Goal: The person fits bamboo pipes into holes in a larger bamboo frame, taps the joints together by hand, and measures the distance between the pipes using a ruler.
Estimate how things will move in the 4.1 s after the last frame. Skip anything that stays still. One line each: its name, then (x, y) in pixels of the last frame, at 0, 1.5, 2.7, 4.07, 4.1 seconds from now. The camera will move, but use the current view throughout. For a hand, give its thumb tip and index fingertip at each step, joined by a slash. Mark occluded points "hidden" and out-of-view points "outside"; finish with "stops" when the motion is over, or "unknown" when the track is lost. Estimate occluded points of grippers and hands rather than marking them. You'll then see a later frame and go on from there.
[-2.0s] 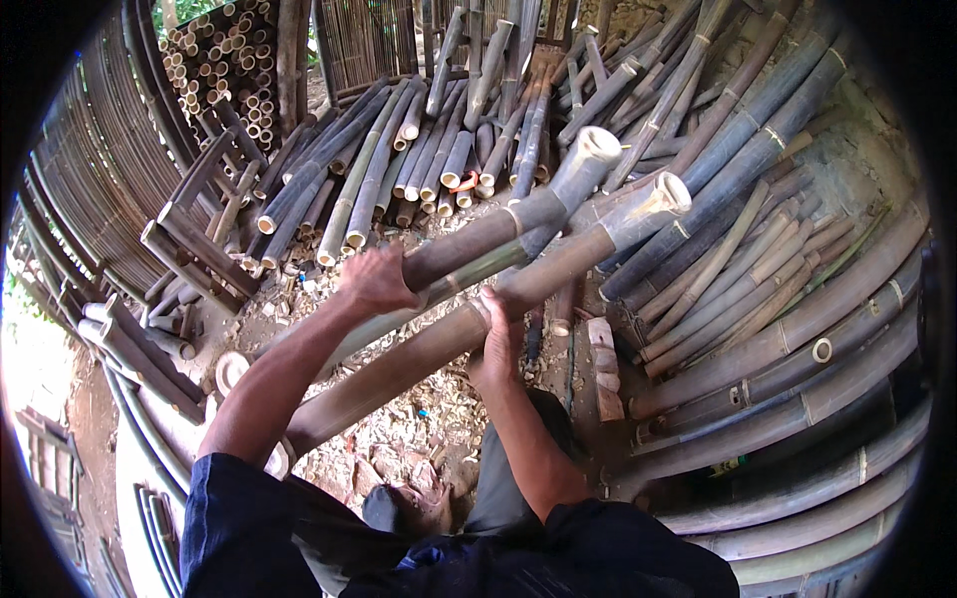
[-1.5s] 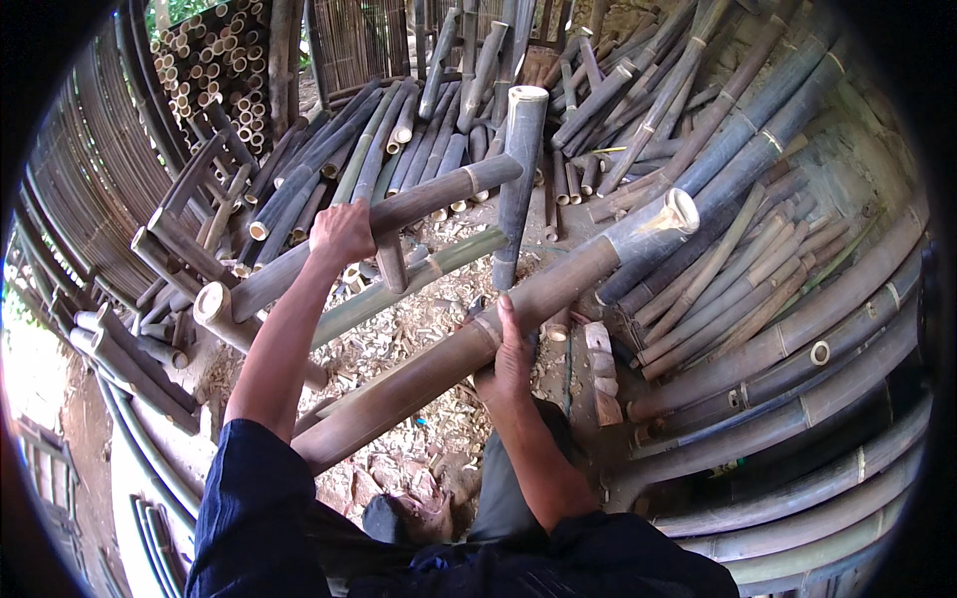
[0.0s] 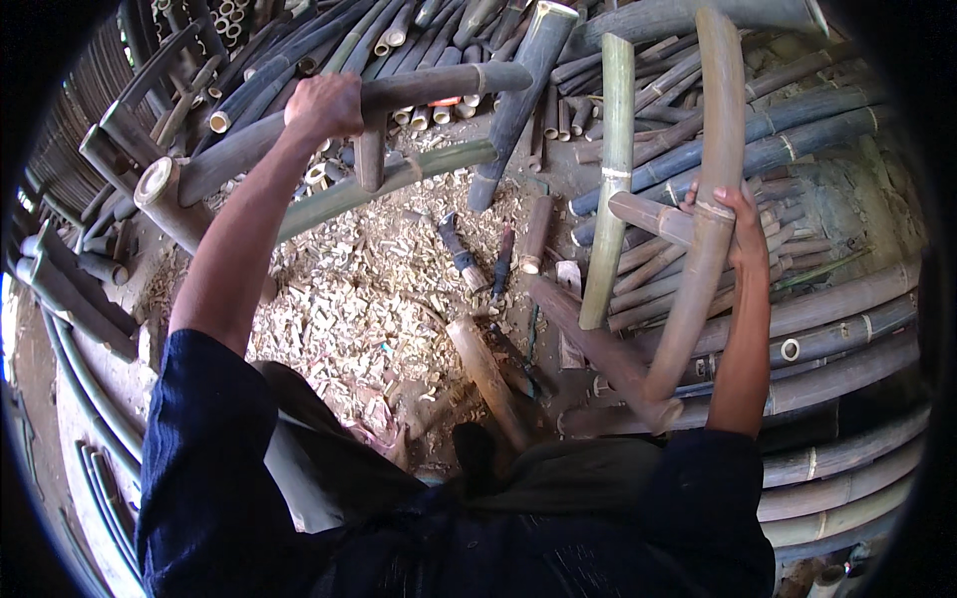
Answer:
bamboo frame with brown top rail and pale green crossbar: (655, 218) (636, 165) stops
left hand: (346, 120)/(343, 101) (336, 109)/(334, 94) (331, 117)/(329, 91) (184, 173)/(165, 165) (183, 172)/(164, 164)
right hand: (712, 193)/(700, 164) (658, 185)/(682, 171) (684, 249)/(719, 248) (497, 392)/(490, 385) (495, 392)/(489, 384)

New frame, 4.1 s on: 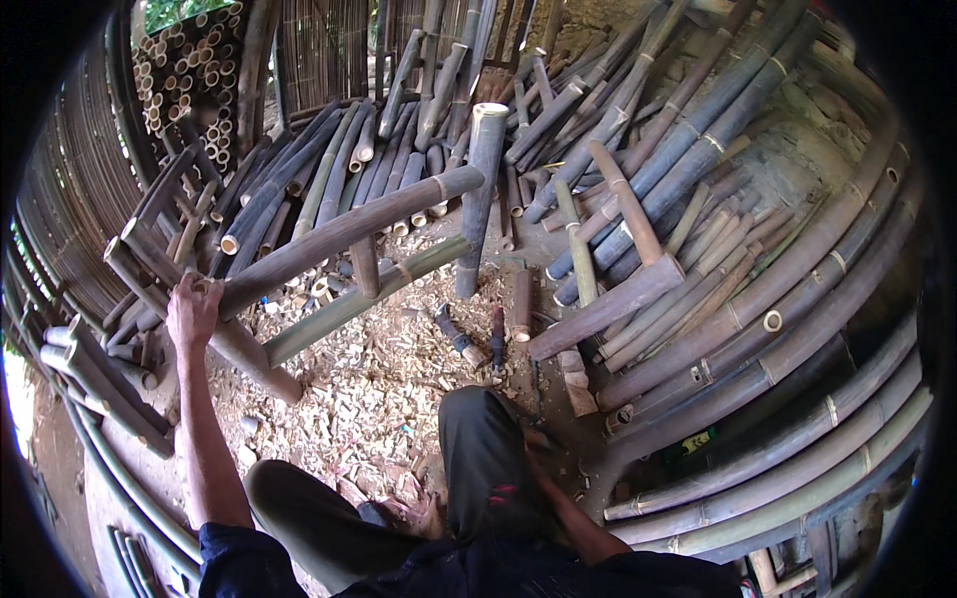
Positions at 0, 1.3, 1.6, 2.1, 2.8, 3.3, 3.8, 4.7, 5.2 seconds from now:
bamboo frame with dark top rail and green crossbar: (365, 262) (395, 314) (438, 344) (442, 401) (455, 419) (440, 415) (394, 370) (310, 297) (321, 348)
left hand: (216, 284)/(197, 276) (247, 422)/(210, 374) (303, 481)/(234, 461) (377, 545)/(325, 534) (395, 551)/(367, 545) (446, 459)/(425, 430) (492, 371)/(481, 350) (196, 233)/(205, 227) (227, 331)/(232, 314)
right hand: (512, 449)/(508, 446) (543, 393)/(548, 373) (623, 261)/(640, 242) (642, 357)/(648, 356) (633, 390)/(624, 391) (637, 374)/(632, 377) (641, 269)/(645, 248) (545, 400)/(550, 357) (536, 405)/(548, 369)

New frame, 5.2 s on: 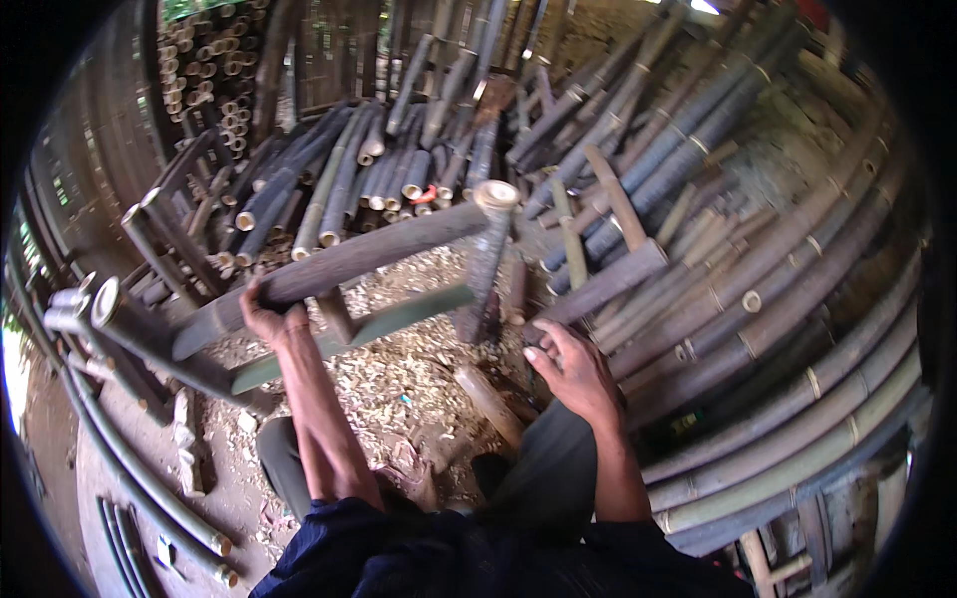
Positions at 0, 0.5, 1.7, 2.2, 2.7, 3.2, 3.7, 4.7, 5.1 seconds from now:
bamboo frame with dark top rail and green crossbar: (335, 306) (328, 299) (322, 314) (329, 325) (324, 305) (358, 338) (353, 310) (346, 305) (345, 303)
narrow knife with black handle: (496, 325) (496, 325) (496, 325) (496, 325) (496, 325) (496, 325) (496, 325) (506, 355) (475, 292)
left hand: (250, 284)/(254, 270) (250, 272)/(260, 263) (235, 289)/(252, 287) (199, 459)/(202, 461) (196, 401)/(201, 389) (265, 440)/(263, 460) (299, 414)/(291, 416) (320, 441)/(301, 441) (319, 439)/(298, 440)
right hand: (531, 352)/(541, 323) (639, 307)/(638, 303) (461, 324)/(492, 286) (463, 309)/(476, 282) (461, 315)/(474, 291) (500, 349)/(511, 340) (475, 273)/(487, 265) (533, 382)/(545, 372) (485, 306)/(497, 301)

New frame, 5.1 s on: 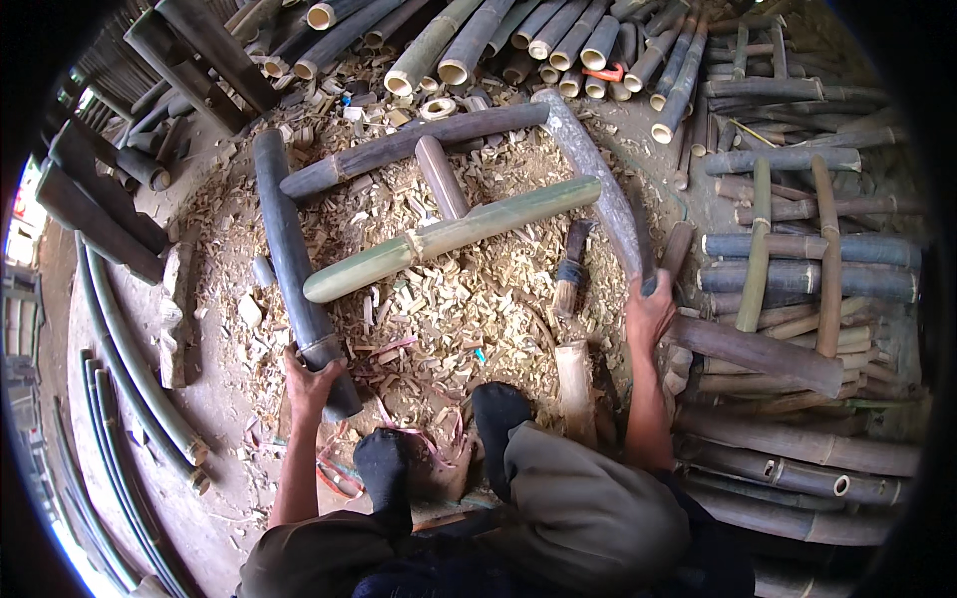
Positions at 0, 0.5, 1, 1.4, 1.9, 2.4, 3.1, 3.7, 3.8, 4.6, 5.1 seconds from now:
bamboo frame with dark top rail and green crossbar: (443, 182) (468, 179) (479, 180) (479, 180) (456, 188) (473, 191) (473, 204) (475, 206) (469, 203) (461, 207) (478, 202)
narrow knife with black handle: (646, 269) (575, 256) (589, 258) (630, 321) (500, 223) (506, 203) (658, 197) (655, 244) (652, 235) (541, 314) (424, 389)
broad machete with wrapped wooden handle: (570, 269) (570, 269) (593, 278) (617, 314) stops
pink and white measuring tape: (392, 431) (392, 431) (392, 431) (392, 431) (392, 431) (392, 431) (392, 431) (361, 442) (356, 444) (325, 455) (330, 455)
left hand: (340, 362)/(311, 349) (389, 369)/(345, 356) (358, 369)/(345, 331) (304, 382)/(292, 364) (342, 332)/(302, 311) (371, 333)/(313, 305) (320, 240)/(273, 224) (312, 238)/(269, 222) (311, 237)/(267, 221) (370, 422)/(369, 416) (384, 422)/(378, 402)
right hand: (634, 275)/(648, 274) (563, 295)/(582, 300) (588, 303)/(599, 298) (635, 351)/(651, 335) (524, 252)/(526, 244) (520, 220)/(524, 214) (633, 216)/(639, 219) (638, 263)/(649, 259) (636, 259)/(650, 254) (438, 414)/(449, 401) (429, 423)/(449, 400)

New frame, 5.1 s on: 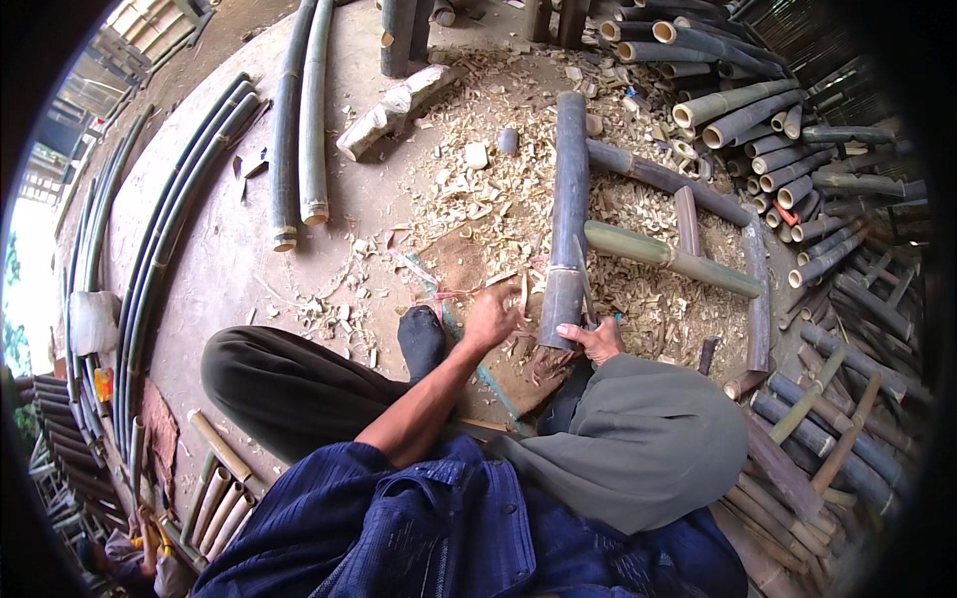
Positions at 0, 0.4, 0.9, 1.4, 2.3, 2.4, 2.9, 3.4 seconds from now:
narrow knife with black handle: (589, 302) (604, 284) (606, 287) (596, 287) (650, 314) (656, 305) (645, 246) (570, 173)
pink and white measuring tape: (476, 295) (431, 275) (427, 274) (394, 294) (618, 301) (630, 303) (611, 292) (558, 290)
left hand: (510, 313)/(514, 296) (446, 288)/(449, 284) (368, 225)/(343, 208) (445, 336)/(441, 326) (583, 287)/(585, 288) (595, 287)/(597, 288) (592, 306)/(587, 305) (534, 360)/(540, 366)
right hand: (562, 332)/(573, 332) (578, 316)/(583, 327) (576, 325)/(581, 331) (570, 324)/(575, 327) (648, 306)/(637, 304) (655, 299)/(647, 300) (612, 257)/(614, 259) (570, 205)/(575, 204)

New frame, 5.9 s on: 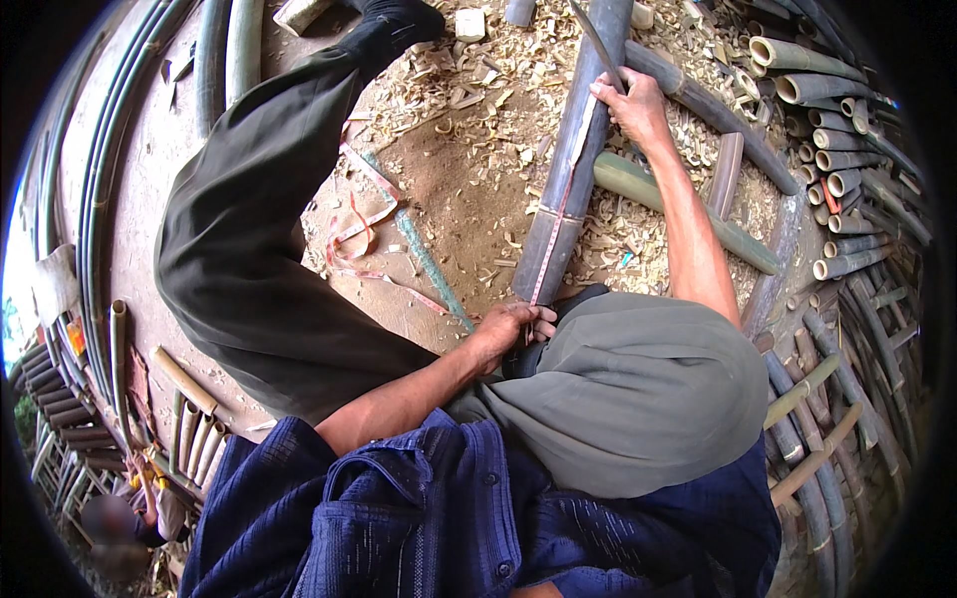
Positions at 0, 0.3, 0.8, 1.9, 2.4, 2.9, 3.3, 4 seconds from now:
bamboo frame with dark top rail and green crossbar: (725, 179) (725, 179) (725, 179) (725, 179) (725, 179) (724, 168) (713, 194) (717, 176)
narrow knife with black handle: (601, 52) (604, 52) (620, 60) (627, 95) (760, 237) hidden hidden (635, 390)
pink and white measuring tape: (556, 224) (558, 223) (556, 210) (531, 229) (520, 202) (462, 146) stops
left hand: (534, 310)/(551, 317) (533, 308)/(550, 316) (558, 158)/(537, 164) (587, 117)/(595, 90) (552, 99)/(564, 83) (558, 254)/(522, 203) (544, 291)/(512, 246) (505, 217)/(472, 162)
right hand: (593, 87)/(601, 84) (593, 87)/(608, 82) (586, 91)/(627, 76) (645, 111)/(660, 117) (761, 270)/(759, 283) (607, 420)/(599, 427) (604, 434)/(591, 437) (625, 391)/(615, 396)

